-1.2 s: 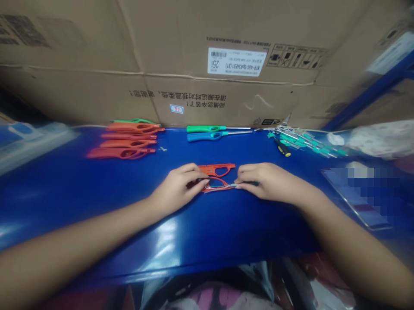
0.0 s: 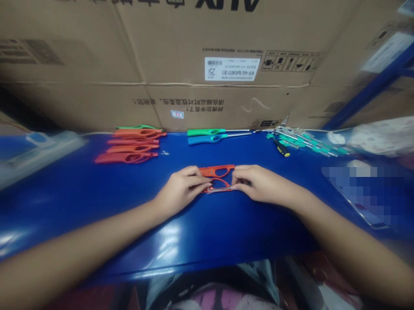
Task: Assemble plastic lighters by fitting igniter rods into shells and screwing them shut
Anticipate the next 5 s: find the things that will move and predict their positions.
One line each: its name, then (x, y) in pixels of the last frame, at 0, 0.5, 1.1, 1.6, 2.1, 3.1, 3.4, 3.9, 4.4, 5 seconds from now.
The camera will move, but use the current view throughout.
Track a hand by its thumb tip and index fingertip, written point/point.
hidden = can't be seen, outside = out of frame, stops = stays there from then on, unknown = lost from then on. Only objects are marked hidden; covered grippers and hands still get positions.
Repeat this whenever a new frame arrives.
metal igniter rod with green fitting: (244, 183) (243, 184) (244, 183) (249, 184) (256, 183) (252, 188) (256, 186) (255, 184) (255, 182) (254, 180)
left hand: (209, 184)/(214, 182) (208, 183)/(215, 181) (206, 183)/(217, 183) (206, 192)/(213, 187) (209, 198)/(215, 186) (208, 194)/(219, 186) (208, 194)/(220, 190) (208, 194)/(218, 189) (210, 194)/(216, 186) (196, 176)/(201, 170)
right hand: (234, 185)/(237, 189) (234, 186)/(236, 191) (236, 185)/(238, 191) (240, 185)/(241, 188) (225, 185)/(225, 187) (230, 194)/(229, 194) (229, 196)/(226, 195) (231, 187)/(230, 187) (227, 187)/(225, 188) (227, 189)/(226, 190)

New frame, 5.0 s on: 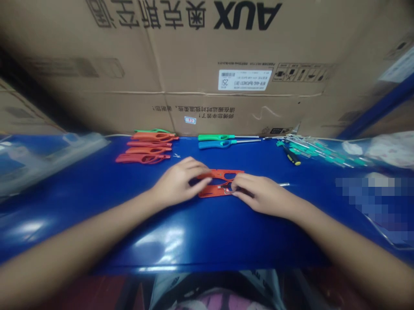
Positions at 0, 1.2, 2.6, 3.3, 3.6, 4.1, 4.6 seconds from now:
left hand: (207, 179)/(211, 173) (176, 154)/(177, 153) (214, 196)/(223, 189) (212, 198)/(223, 189) (212, 198)/(222, 189) (213, 197)/(225, 188) (212, 199)/(228, 191)
right hand: (236, 194)/(235, 195) (256, 162)/(256, 162) (243, 187)/(241, 191) (237, 192)/(238, 196) (237, 191)/(237, 196) (239, 193)/(238, 197) (240, 194)/(239, 196)

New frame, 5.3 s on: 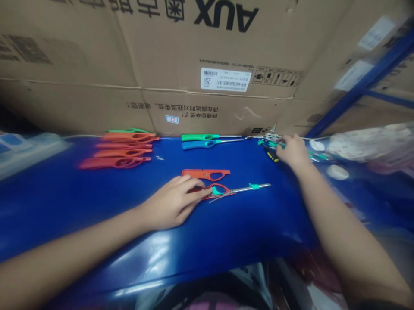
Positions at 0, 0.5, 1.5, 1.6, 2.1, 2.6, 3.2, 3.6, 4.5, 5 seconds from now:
left hand: (198, 200)/(213, 193) (199, 197)/(212, 187) (199, 193)/(208, 183) (199, 192)/(205, 183) (200, 190)/(207, 183) (201, 194)/(212, 186) (200, 193)/(211, 188) (201, 194)/(212, 189) (201, 197)/(213, 190) (204, 199)/(211, 189)
right hand: (277, 146)/(275, 142) (270, 144)/(270, 144) (215, 201)/(208, 192) (217, 205)/(211, 200) (215, 190)/(217, 191) (215, 194)/(215, 197) (215, 194)/(218, 196) stops

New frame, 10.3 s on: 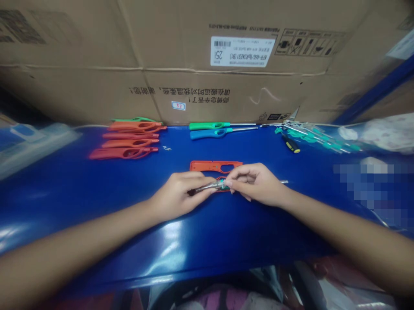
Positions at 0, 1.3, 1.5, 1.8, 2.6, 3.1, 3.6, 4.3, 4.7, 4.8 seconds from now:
orange lighter shell half with trigger guard: (217, 189) (210, 186) stops
clear lighter gas tank: (206, 187) (200, 185) stops
left hand: (213, 191)/(221, 184) (199, 188)/(205, 185) (197, 188)/(203, 186) (195, 187)/(201, 186) (195, 187)/(201, 187) (197, 189)/(201, 188) stops
right hand: (223, 185)/(225, 187) (232, 196)/(216, 182) (231, 193)/(215, 183) (232, 193)/(215, 182) (236, 195)/(219, 183) (229, 207)/(209, 191) (229, 204)/(211, 186) (234, 191)/(218, 183) (231, 201)/(212, 188) (230, 201)/(212, 189)

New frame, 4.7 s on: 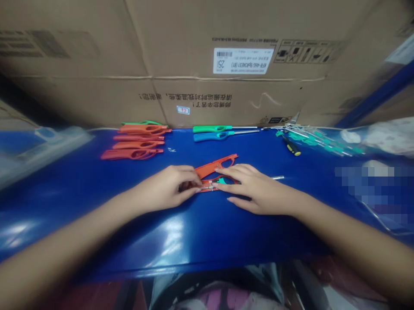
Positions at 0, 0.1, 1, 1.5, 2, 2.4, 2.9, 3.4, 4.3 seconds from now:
orange lighter shell half with trigger guard: (210, 187) (210, 186) (220, 187) stops
orange lighter shell cover half: (215, 166) (215, 166) (226, 159) (221, 176) (220, 182) stops
metal igniter rod with green fitting: (265, 180) (265, 180) (255, 180) (255, 180) (271, 177) stops
small green plastic trigger: (221, 182) (221, 181) (231, 183) stops
clear lighter gas tank: (202, 185) (202, 185) (211, 187) hidden hidden hidden hidden hidden hidden
left hand: (200, 190)/(204, 190) (200, 189)/(204, 190) (200, 180)/(209, 166) (208, 187)/(212, 173) (206, 194)/(211, 180) stops
right hand: (232, 200)/(214, 188) (231, 201)/(214, 189) (244, 159)/(243, 160) (240, 168)/(236, 170) (234, 178)/(227, 172) (232, 190)/(227, 179) stops

